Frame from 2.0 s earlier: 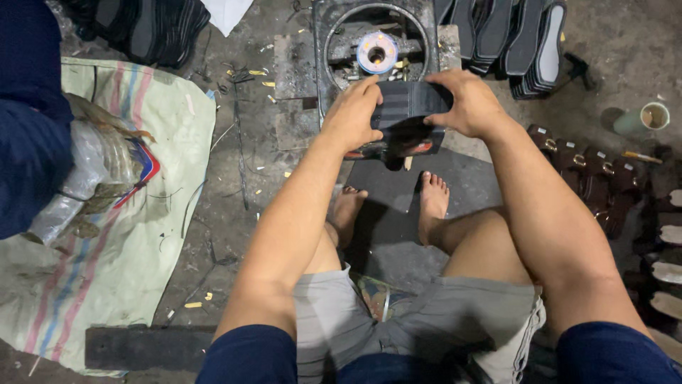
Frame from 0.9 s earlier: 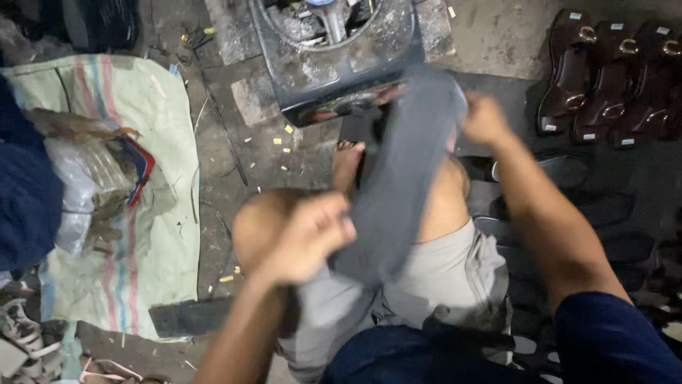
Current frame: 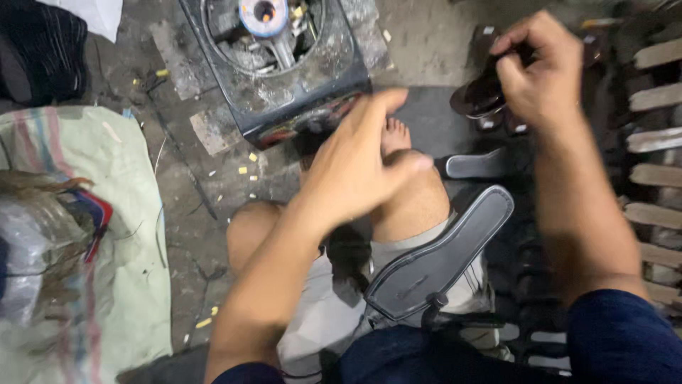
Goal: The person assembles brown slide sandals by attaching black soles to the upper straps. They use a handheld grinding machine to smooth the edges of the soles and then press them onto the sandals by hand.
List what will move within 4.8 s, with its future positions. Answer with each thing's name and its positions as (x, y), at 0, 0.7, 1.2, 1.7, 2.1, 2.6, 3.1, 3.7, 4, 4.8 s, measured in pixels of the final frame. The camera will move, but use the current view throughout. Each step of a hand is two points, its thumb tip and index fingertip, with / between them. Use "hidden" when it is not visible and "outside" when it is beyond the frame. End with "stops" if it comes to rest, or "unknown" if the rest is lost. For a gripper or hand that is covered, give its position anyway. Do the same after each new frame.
brown sandal upper with gold buckle: (492, 80) (412, 41) (351, 17) (314, 3) (375, 3) (452, 116) (408, 192) (398, 216) (407, 239) (425, 282)
left hand: (423, 167)/(399, 94) (422, 100)/(398, 15) (433, 121)/(403, 88) (426, 122)/(400, 93) (411, 116)/(390, 96) (405, 162)/(423, 143) (418, 240)/(427, 237) (384, 246)/(395, 240) (362, 280)/(362, 224) (406, 293)/(441, 276)
right hand: (514, 59)/(503, 54) (432, 69)/(428, 41) unknown

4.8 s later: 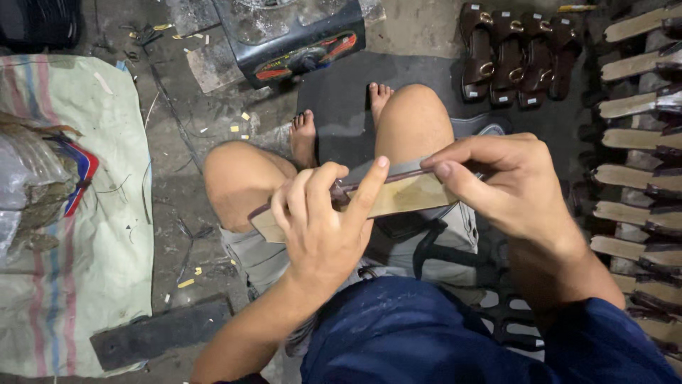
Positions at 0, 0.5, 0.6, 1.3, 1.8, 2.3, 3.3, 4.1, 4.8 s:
black sandal sole: (432, 197) (432, 197) (432, 197) (439, 179) (380, 217) (376, 217) (383, 230) (371, 233) (413, 167)
brown sandal upper with gold buckle: (378, 194) (360, 211) (374, 201) (600, 197) (425, 224) (382, 240) (385, 239) (386, 238) (430, 185)
left hand: (358, 200)/(382, 165) (376, 213)/(383, 170) (384, 209)/(407, 158) (479, 146)/(485, 92) (362, 200)/(336, 144) (313, 220)/(321, 181) (333, 229)/(327, 189) (348, 204)/(340, 186) (340, 218)/(322, 189)
right hand: (438, 168)/(431, 161) (463, 173)/(439, 155) (446, 202)/(428, 169) (595, 191)/(612, 166) (444, 220)/(435, 183) (413, 235)/(400, 205) (406, 237)/(390, 210) (399, 234)/(394, 205) (500, 184)/(502, 169)

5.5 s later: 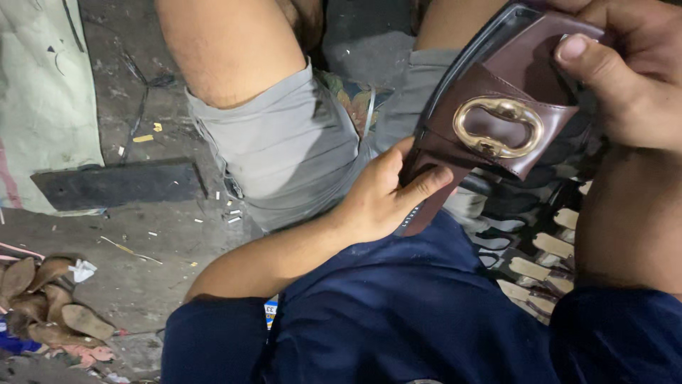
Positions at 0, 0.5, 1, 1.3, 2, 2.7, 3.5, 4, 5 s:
black sandal sole: (453, 94) (463, 91) (465, 102) (463, 106) (476, 113) (467, 123) (464, 44) (462, 38) (438, 114)
brown sandal upper with gold buckle: (490, 117) (511, 110) (489, 160) (473, 158) (475, 160) (464, 161) (462, 30) (458, 29) (453, 105)
left hand: (447, 176)/(445, 150) (454, 175)/(445, 151) (469, 161)/(493, 29) (447, 148)/(462, 50) (452, 152)/(478, 65) (436, 137)/(450, 77) (426, 24)/(433, 11) (402, 18)/(410, 0) (442, 86)/(463, 59)
right hand: (568, 45)/(562, 57) (601, 38)/(588, 39) (532, 130)/(545, 104) (538, 121)/(565, 77) (540, 113)/(562, 98) (520, 92)/(585, 69) (495, 10)/outside outside/(553, 20) (505, 75)/(504, 48)

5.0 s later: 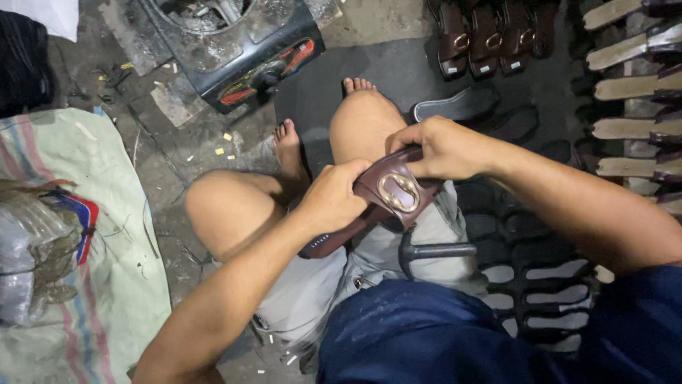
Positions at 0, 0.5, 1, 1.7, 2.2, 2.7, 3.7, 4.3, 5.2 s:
black sandal sole: (373, 208) (343, 127) (359, 169) (317, 237) (300, 236) (293, 233) (297, 234) stops
brown sandal upper with gold buckle: (380, 199) (346, 119) (356, 164) (340, 247) (319, 244) (308, 240) (314, 240) (315, 238) (314, 232)
black-handled hammer: (435, 251) (435, 251) (435, 251) (435, 251) (462, 255) (409, 265) (399, 224) (398, 224) (399, 230)
left hand: (364, 191)/(374, 172) (354, 162)/(333, 120) (316, 158)/(291, 135) (302, 184)/(285, 144) (275, 212)/(247, 177) (261, 224)/(257, 180) (266, 219)/(262, 181) (269, 218)/(268, 180) (266, 220)/(260, 179)
right hand: (402, 172)/(397, 157) (400, 162)/(385, 132) (364, 163)/(387, 154) (404, 210)/(391, 193) (441, 274)/(425, 261) (347, 275)/(343, 266) (352, 238)/(344, 230) (361, 245)/(346, 241) (351, 242)/(344, 232)

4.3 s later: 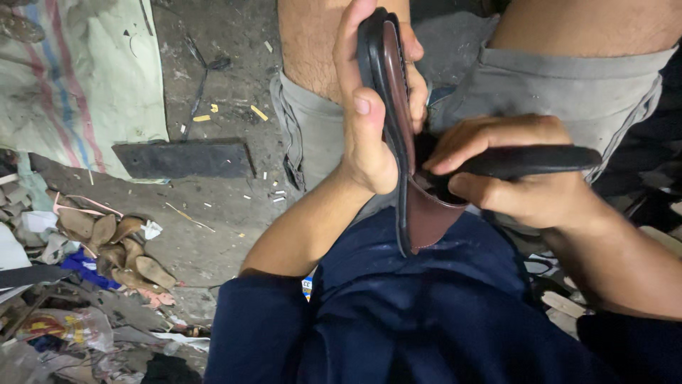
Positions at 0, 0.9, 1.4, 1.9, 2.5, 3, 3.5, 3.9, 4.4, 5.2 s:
black sandal sole: (392, 137) (396, 138) (406, 137) (405, 151) (436, 188) (517, 166) (546, 174) (442, 122) (360, 21) (383, 17)
brown sandal upper with gold buckle: (413, 160) (421, 155) (427, 157) (430, 173) (466, 185) (608, 99) (612, 150) (484, 93) outside outside
black-handled hammer: (506, 161) (512, 175) (499, 174) (567, 77) (568, 224) (586, 256) (623, 278) (595, 272) (506, 184) (501, 90)
left hand: (361, 102)/(363, 11) (359, 110)/(354, 2) (373, 104)/(370, 7) (323, 58)/outside (412, 92)/(467, 135) (510, 293)/(534, 204) (562, 337)/(551, 257) (465, 175)/(438, 80) (320, 56)/(420, 49) (368, 87)/(415, 15)
right hand: (461, 186)/(445, 173) (458, 181)/(459, 166) (440, 165)/(449, 153) (501, 87)/(499, 62) (500, 260)/(520, 236) (534, 271)/(563, 278) (554, 302)/(580, 309) (555, 336)/(562, 328) (459, 184)/(464, 176) (436, 75)/(444, 62)

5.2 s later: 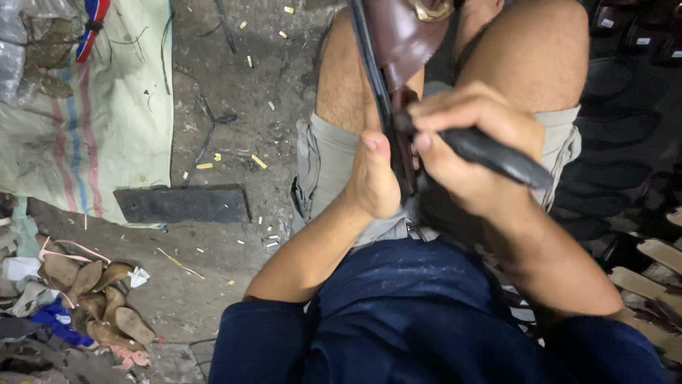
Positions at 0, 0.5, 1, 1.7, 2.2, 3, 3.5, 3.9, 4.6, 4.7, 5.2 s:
black sandal sole: (379, 91) (370, 109) (398, 175) (399, 175) (408, 172) (411, 184) (406, 185) (399, 173) (411, 205) (416, 208) (408, 214)
brown sandal upper with gold buckle: (403, 64) (407, 97) (428, 170) (425, 176) (432, 169) (436, 180) (428, 179) (425, 167) (436, 201) (440, 202) (434, 210)
black-handled hammer: (474, 147) (489, 192) (499, 213) (502, 241) (504, 238) (505, 269) (539, 210) (543, 214) (539, 255) (535, 265) (551, 264)
left hand: (368, 142)/(404, 89) (377, 146)/(381, 88) (430, 235)/(348, 79) (400, 174)/(364, 99) (414, 157)/(378, 96) (420, 160)/(390, 102) (404, 148)/(384, 89) (399, 130)/(373, 68) (392, 148)/(404, 124) (396, 162)/(406, 133) (393, 155)/(410, 143)
right hand: (421, 134)/(427, 125) (452, 203)/(446, 189) (463, 224)/(459, 213) (454, 241)/(454, 227) (448, 240)/(449, 227) (452, 238)/(460, 232) (495, 220)/(493, 206) (497, 220)/(499, 205) (475, 251)/(480, 235) (467, 246)/(474, 239) (468, 261)/(474, 245)

